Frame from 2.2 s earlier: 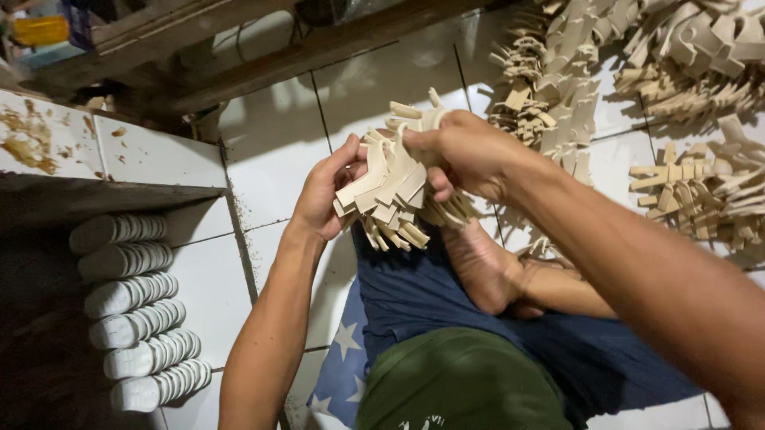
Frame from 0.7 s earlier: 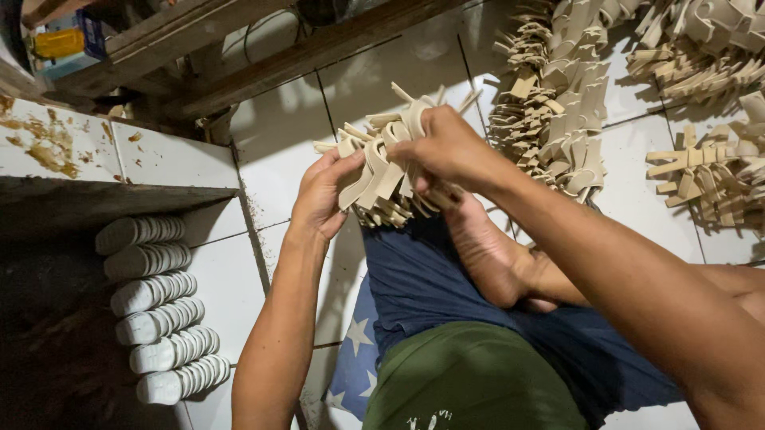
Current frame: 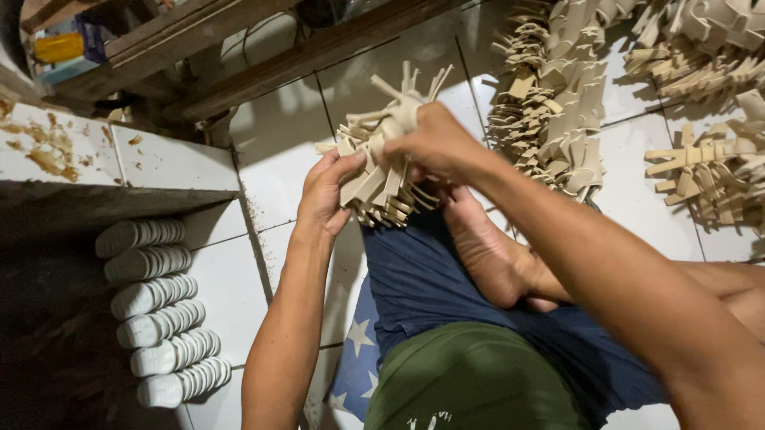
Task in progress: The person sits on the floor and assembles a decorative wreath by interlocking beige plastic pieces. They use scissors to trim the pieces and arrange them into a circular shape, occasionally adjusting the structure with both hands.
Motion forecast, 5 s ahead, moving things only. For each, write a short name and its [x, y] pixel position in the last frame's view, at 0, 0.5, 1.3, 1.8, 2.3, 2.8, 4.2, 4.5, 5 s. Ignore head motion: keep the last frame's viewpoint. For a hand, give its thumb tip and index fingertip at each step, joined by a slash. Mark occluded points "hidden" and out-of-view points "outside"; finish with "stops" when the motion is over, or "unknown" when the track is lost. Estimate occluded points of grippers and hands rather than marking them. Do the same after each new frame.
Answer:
stack of beige strap pieces: [385, 155] [387, 150] [425, 123] [406, 151] [389, 154] [397, 151] [378, 180] [385, 170] [389, 168]
left hand: [362, 158]/[363, 145] [357, 152]/[358, 143] [277, 260]/[259, 248] [308, 170]/[321, 156] [324, 165]/[360, 148] [369, 164]/[381, 148] [388, 222]/[388, 219] [394, 204]/[394, 205] [408, 202]/[401, 198]
right hand: [386, 153]/[380, 146] [372, 165]/[376, 150] [417, 133]/[412, 121] [389, 142]/[391, 134] [382, 159]/[385, 159] [418, 153]/[419, 156] [412, 218]/[407, 191] [436, 191]/[420, 179] [449, 182]/[425, 188]

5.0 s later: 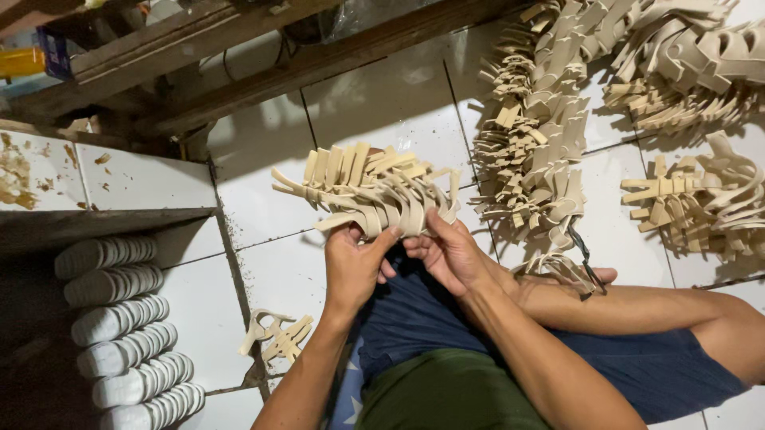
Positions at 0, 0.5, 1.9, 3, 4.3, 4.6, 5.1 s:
stack of beige strap pieces: [377, 195] [376, 196] [319, 163] [329, 125] stops
single beige strap piece: hidden hidden hidden hidden [434, 199] [430, 209] [329, 211]
left hand: [395, 229]/[388, 223] [389, 229]/[383, 228] [304, 228]/[308, 219] [316, 173]/[292, 174] [395, 197]/[414, 194] [406, 224]/[420, 216] [366, 234]/[368, 217]
right hand: [436, 208]/[411, 212] [414, 223]/[408, 213] [337, 201]/[337, 197] [624, 232]/[631, 219] [532, 238]/[538, 219] [448, 232]/[445, 215] [385, 230]/[377, 210]

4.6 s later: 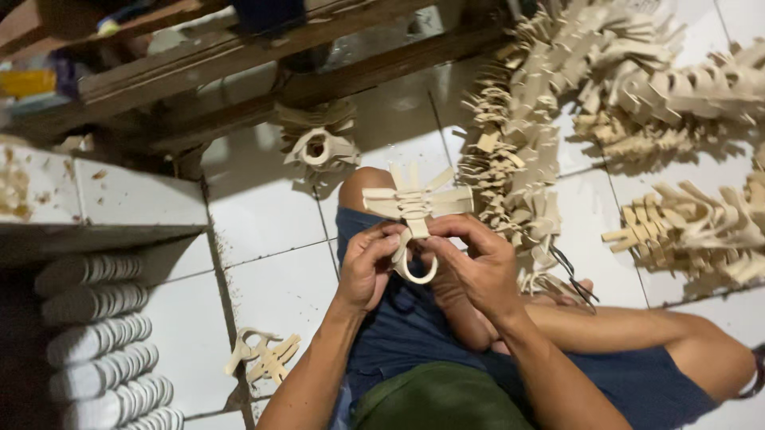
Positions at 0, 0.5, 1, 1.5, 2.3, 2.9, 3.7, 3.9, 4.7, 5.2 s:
single beige strap piece: [415, 221] [321, 224] [276, 115] [311, 130] [374, 146] hidden hidden hidden hidden hidden
thick stack of beige strap pieces: [691, 227] [691, 227] [691, 227] [691, 227] [691, 227] [691, 227] [699, 267] [703, 266] [708, 261] [704, 269]
left hand: [393, 241]/[406, 233] [355, 251]/[357, 235] [293, 147]/[292, 135] [301, 149]/[290, 148] [559, 309]/[576, 287] [646, 232]/[641, 229] [719, 287]/[710, 290] [734, 297]/[727, 295] [720, 287]/[717, 288] [724, 292]/[720, 293]
right hand: [432, 247]/[430, 231] [374, 246]/[366, 226] [405, 235]/[405, 218] [429, 283]/[427, 268] [631, 302]/[645, 292] [758, 271]/outside [756, 300]/outside outside outside outside

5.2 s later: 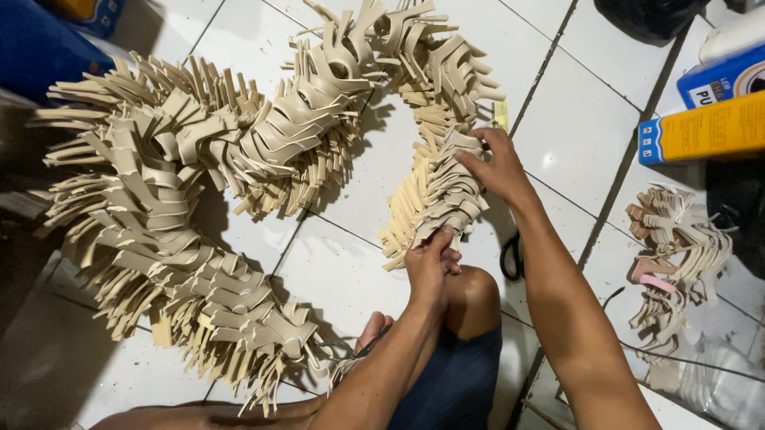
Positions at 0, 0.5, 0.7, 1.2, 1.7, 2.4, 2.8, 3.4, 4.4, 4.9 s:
thick stack of beige strap pieces: [438, 197] [435, 212] [441, 225] [470, 217] [450, 219] [460, 226] [452, 226] stops
loose bundle of beige strap pieces: [442, 66] [442, 66] [442, 66] [442, 66] [442, 66] [442, 66] [430, 80] [419, 76] [604, 105] outside
left hand: [447, 230]/[449, 227] [441, 251]/[443, 250] [427, 263]/[433, 269] [429, 254]/[437, 260] [441, 230]/[438, 248] [426, 217]/[415, 240] [396, 232]/[398, 248] [390, 239]/[395, 248] [471, 201]/[479, 170] outside
right hand: [457, 153]/[471, 136] [488, 184]/[481, 189] [501, 216]/[490, 215] [542, 248]/[523, 235] [524, 221]/[491, 214] [477, 108]/[487, 39] [450, 68]/[431, 45] [426, 52]/[413, 27] [629, 109]/[653, 48] outside

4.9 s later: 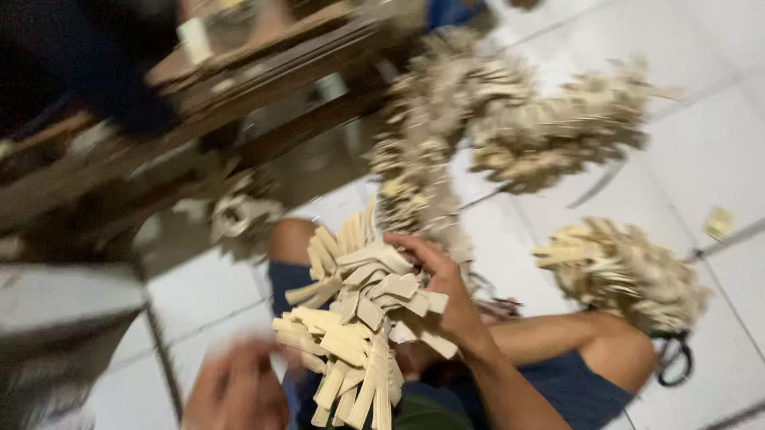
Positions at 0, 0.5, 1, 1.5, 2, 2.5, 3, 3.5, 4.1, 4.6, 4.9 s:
loose bundle of beige strap pieces: [359, 313] [324, 329] [310, 332] [287, 307] [311, 291] [328, 284] [326, 283] [334, 287] [318, 287] [316, 281] [316, 279]
left hand: [284, 345]/[264, 306] [300, 380]/[290, 359] [325, 394]/[325, 372] [282, 353]/[285, 354] [324, 327]/[323, 319] [341, 315]/[342, 309] [351, 313]/[349, 310] [359, 309]/[356, 310] [329, 314]/[330, 309] [325, 319]/[325, 313] [310, 323]/[329, 319]
right hand: [388, 295]/[393, 236] [363, 333]/[341, 267] [328, 359]/[308, 301] [311, 332]/[311, 288] [352, 311]/[345, 276] [384, 315]/[400, 288] [362, 323]/[378, 275] [410, 325]/[413, 305] [361, 317]/[360, 308] [348, 316]/[352, 299] [347, 308]/[348, 300]

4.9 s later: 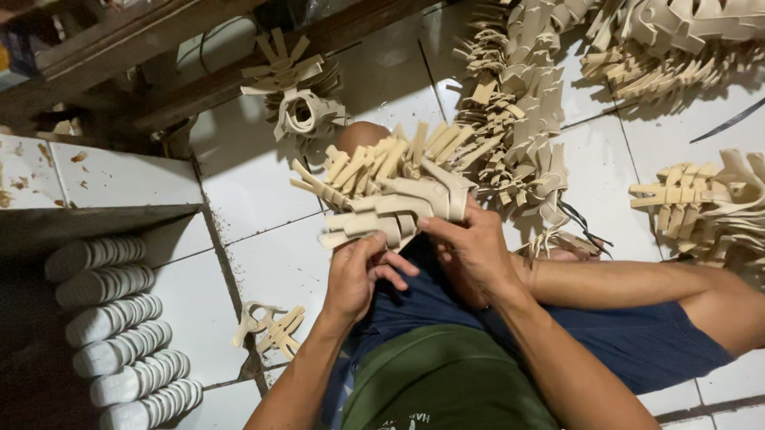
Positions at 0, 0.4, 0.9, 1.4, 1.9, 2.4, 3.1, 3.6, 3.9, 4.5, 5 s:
loose bundle of beige strap pieces: [388, 189] [386, 192] [389, 189] [393, 189] [388, 190] [444, 61] [421, 72] [443, 54] [429, 54] [490, 26] [490, 26]
left hand: [382, 235]/[400, 234] [384, 231]/[401, 229] [387, 228]/[400, 227] [394, 228]/[405, 230] [392, 235]/[417, 254] [389, 197]/[380, 164] [427, 74]/[405, 83] [443, 55]/[426, 76] [428, 60]/[417, 76] [562, 101]/[556, 58] [735, 144]/[748, 123]
right hand: [425, 223]/[425, 215] [423, 230]/[421, 221] [447, 212]/[431, 217] [423, 228]/[419, 221] [399, 250]/[395, 229] [421, 148]/[423, 129] [430, 136]/[425, 124] [475, 94]/[482, 81] [690, 18]/outside outside outside

